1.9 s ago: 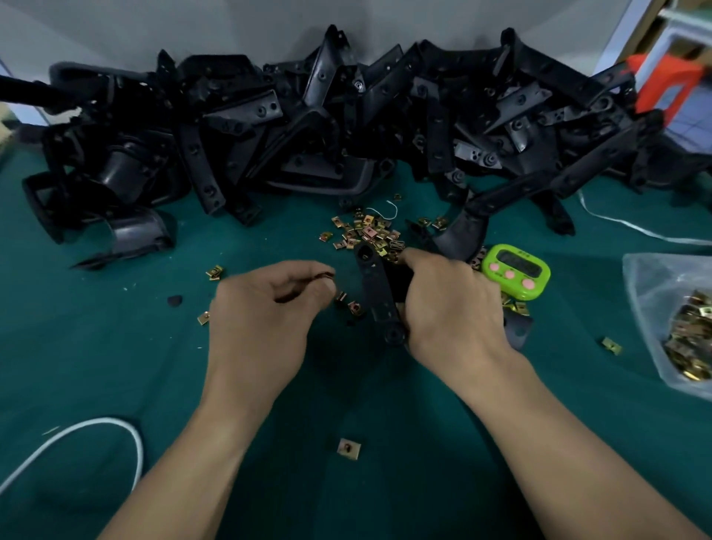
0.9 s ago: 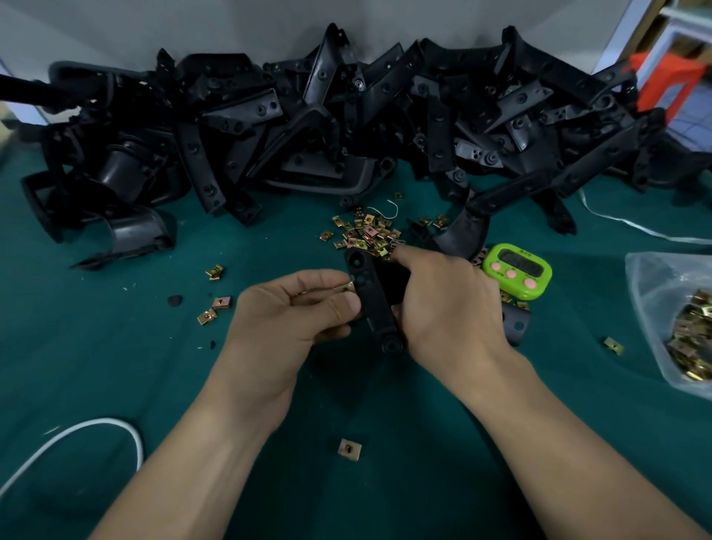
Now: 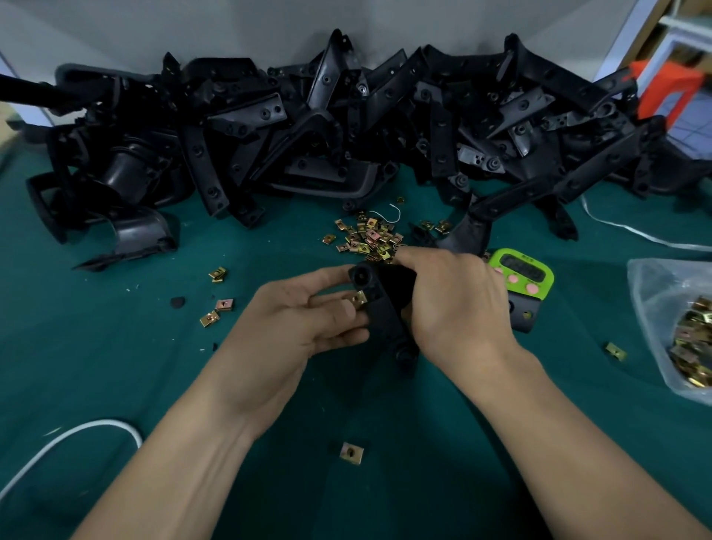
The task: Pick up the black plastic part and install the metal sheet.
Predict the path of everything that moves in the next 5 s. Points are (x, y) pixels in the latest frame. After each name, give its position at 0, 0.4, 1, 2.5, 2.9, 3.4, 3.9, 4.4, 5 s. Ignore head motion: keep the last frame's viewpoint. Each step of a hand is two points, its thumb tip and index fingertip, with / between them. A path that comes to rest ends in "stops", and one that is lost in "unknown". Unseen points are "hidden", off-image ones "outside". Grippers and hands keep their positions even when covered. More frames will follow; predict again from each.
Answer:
black plastic bracket: (388, 303) (384, 305) (390, 297) (414, 284) (417, 280) (426, 277) (409, 287) (416, 276) (415, 277)
small brass metal clip: (358, 298) (354, 303) (373, 281) (399, 261) (400, 245) (410, 245) (392, 260) (403, 251) (398, 253)
small brass metal clip: hidden hidden hidden (367, 298) (364, 288) (367, 290) (341, 269) (363, 279) (399, 298)
left hand: (360, 310)/(374, 276) (356, 310)/(370, 293) (276, 257)/(291, 249) (354, 289)/(370, 289) (354, 288)/(351, 267) (363, 295)/(368, 272) (331, 275)/(342, 271) (361, 291)/(358, 271) (394, 292)/(398, 299)
right hand: (435, 295)/(407, 279) (428, 299)/(403, 286) (423, 299)/(401, 273) (426, 293)/(405, 255) (374, 288)/(378, 286) (374, 298)/(381, 292) (413, 305)/(403, 292) (435, 295)/(415, 270) (439, 294)/(419, 266)

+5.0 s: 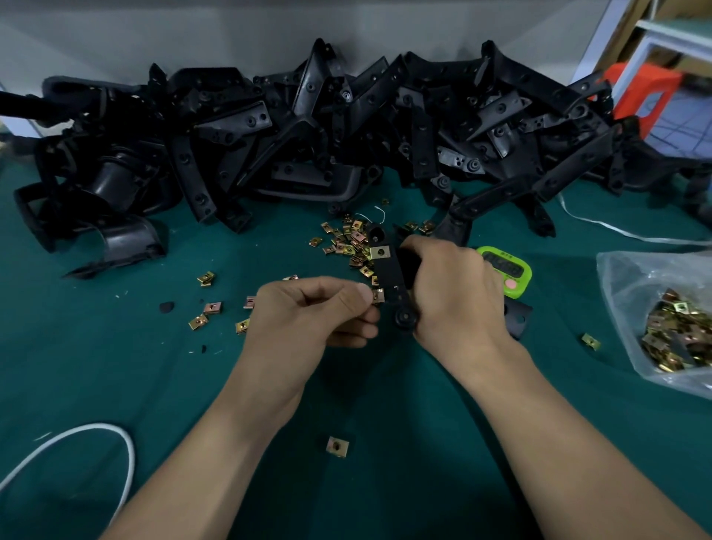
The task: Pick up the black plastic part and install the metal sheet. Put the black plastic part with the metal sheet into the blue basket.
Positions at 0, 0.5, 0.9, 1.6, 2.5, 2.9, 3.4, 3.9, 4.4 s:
black plastic bracket: (397, 276) (397, 273) (392, 273) (370, 290) (373, 288) (419, 248) outside outside hidden
small brass metal clip: (380, 253) (382, 248) (375, 248) (350, 266) (356, 266) (381, 217) hidden hidden hidden
small brass metal clip: (377, 295) (378, 296) (378, 297) (375, 303) (372, 305) (390, 270) hidden hidden hidden
left hand: (372, 289)/(377, 296) (373, 289)/(370, 313) (376, 286)/(371, 315) (372, 297)/(371, 325) (345, 278)/(363, 262) (387, 244)/(401, 229) outside outside (468, 207)/(500, 205)
right hand: (421, 291)/(401, 265) (427, 289)/(404, 255) (421, 297)/(401, 259) (369, 305)/(371, 279) (385, 305)/(383, 272) (455, 287)/(440, 234) outside outside (615, 171)/(597, 171)

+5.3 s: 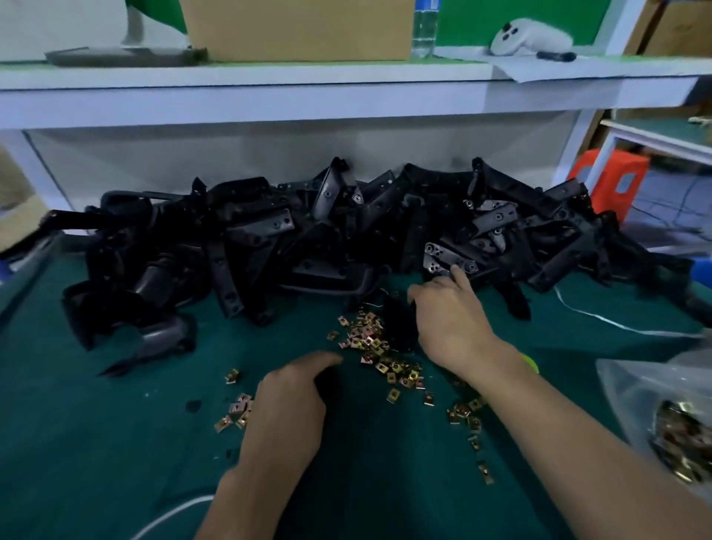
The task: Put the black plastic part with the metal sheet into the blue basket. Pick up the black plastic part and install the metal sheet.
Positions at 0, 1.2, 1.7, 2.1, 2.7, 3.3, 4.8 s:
black plastic bracket: (407, 317) (426, 358) (399, 372) (397, 376) (390, 385) (388, 394) (380, 399)
left hand: (295, 392)/(337, 356) (339, 363)/(347, 357) (367, 374)/(376, 360) (360, 357)/(371, 375) (357, 355)/(372, 377) (373, 371)/(377, 395) (369, 372)/(376, 395)
right hand: (434, 322)/(410, 300) (410, 363)/(400, 343) (407, 398)/(398, 351) (408, 398)/(387, 343) (407, 400)/(385, 348) (399, 393)/(388, 364) (387, 410)/(380, 362)

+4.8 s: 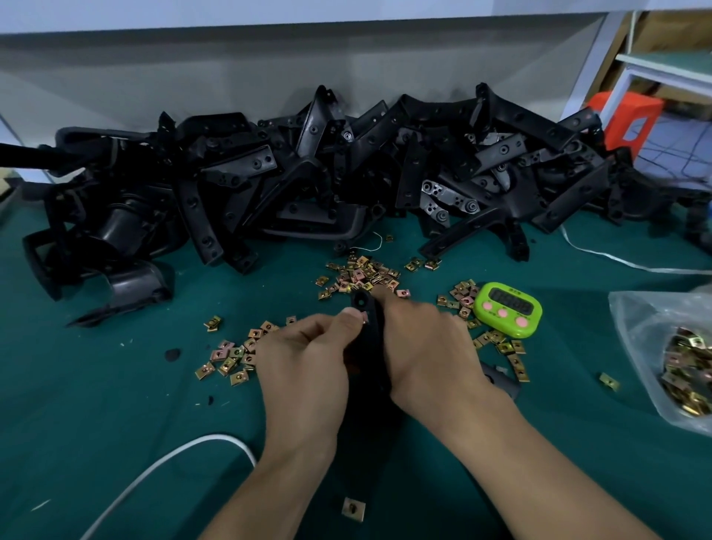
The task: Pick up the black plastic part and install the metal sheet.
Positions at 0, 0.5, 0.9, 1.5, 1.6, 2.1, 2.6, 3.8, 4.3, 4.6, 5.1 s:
black plastic bracket: (373, 343) (385, 327) (417, 308) (409, 315) (399, 319) (402, 319) (412, 313) (405, 316) stops
small brass metal clip: (363, 317) (378, 298) (412, 283) (399, 287) (390, 290) (389, 287) (395, 282) (396, 290) stops
small brass metal clip: hidden hidden (345, 336) (339, 307) (346, 313) (359, 315) (359, 322) (338, 294) (372, 317) (387, 329) (391, 334)
left hand: (359, 311)/(366, 336) (350, 298)/(371, 305) (336, 328)/(348, 325) (328, 307)/(338, 308) (333, 309)/(344, 308) (347, 308)/(360, 319) (346, 316)/(360, 327) (329, 293)/(334, 294) (368, 325)/(374, 307) (381, 324)/(385, 329) (381, 324)/(387, 345)
right hand: (380, 354)/(372, 303) (401, 338)/(390, 297) (433, 324)/(417, 287) (406, 328)/(397, 300) (385, 332)/(382, 305) (362, 331)/(377, 328) (366, 329)/(371, 332) (425, 327)/(400, 286) (429, 327)/(402, 290) (426, 325)/(407, 292) (432, 317)/(418, 296)

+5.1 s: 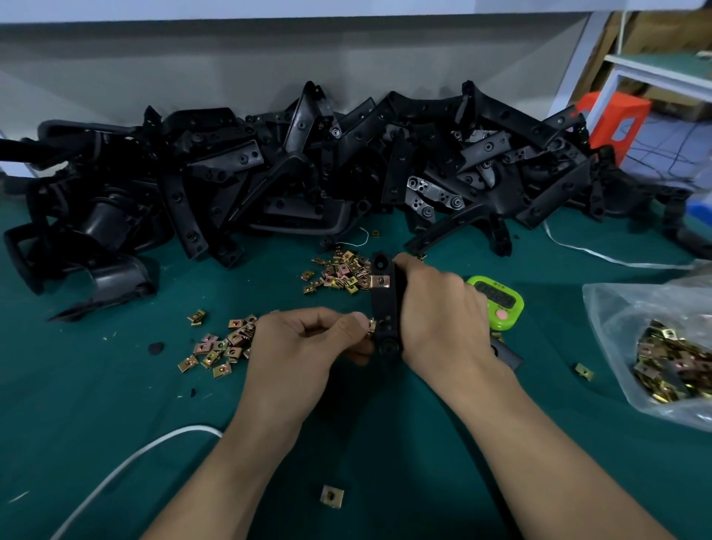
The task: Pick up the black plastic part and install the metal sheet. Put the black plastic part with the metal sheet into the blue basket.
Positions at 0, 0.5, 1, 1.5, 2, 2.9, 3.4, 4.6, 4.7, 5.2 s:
black plastic bracket: (386, 304) (382, 305) (372, 313) (370, 314) (373, 314) (372, 311) (452, 309) hidden hidden hidden
small brass metal clip: (379, 282) (376, 283) (364, 291) (363, 294) (365, 289) (364, 282) (441, 274) hidden hidden hidden
left hand: (362, 316)/(367, 336) (372, 311)/(377, 339) (376, 329)/(377, 350) (373, 321)/(362, 369) (362, 326)/(372, 349) (378, 335)/(366, 361) (449, 336)/(429, 377) outside outside (438, 189)/(461, 177)
right hand: (415, 310)/(400, 289) (397, 321)/(395, 289) (387, 327)/(377, 287) (383, 330)/(377, 288) (354, 343)/(361, 292) (385, 323)/(382, 284) (473, 328)/(476, 286) outside outside (619, 189)/(596, 188)

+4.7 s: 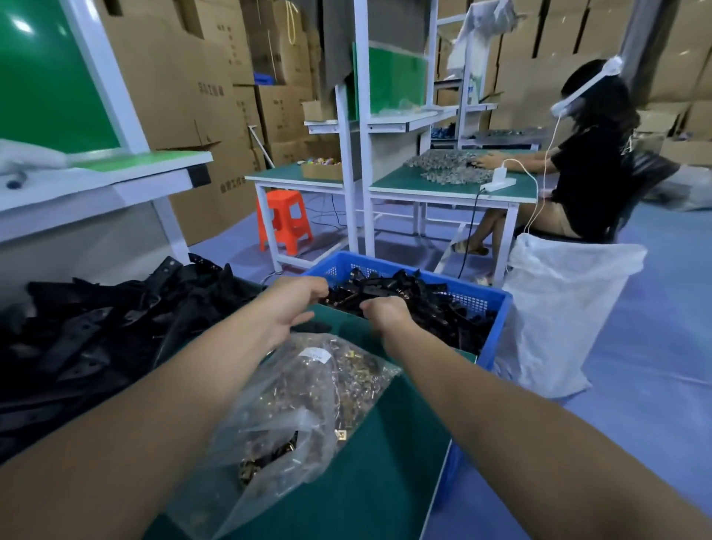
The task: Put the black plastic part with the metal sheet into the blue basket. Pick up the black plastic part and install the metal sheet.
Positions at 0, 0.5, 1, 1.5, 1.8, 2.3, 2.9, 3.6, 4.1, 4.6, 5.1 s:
black plastic bracket: (75, 422) (75, 422) (55, 444) outside outside outside outside outside outside outside outside
left hand: (325, 289)/(329, 285) outside outside outside outside outside outside outside outside outside outside
right hand: (365, 310)/(362, 312) (151, 356)/(143, 358) (66, 450)/(67, 405) outside outside outside outside outside outside outside outside

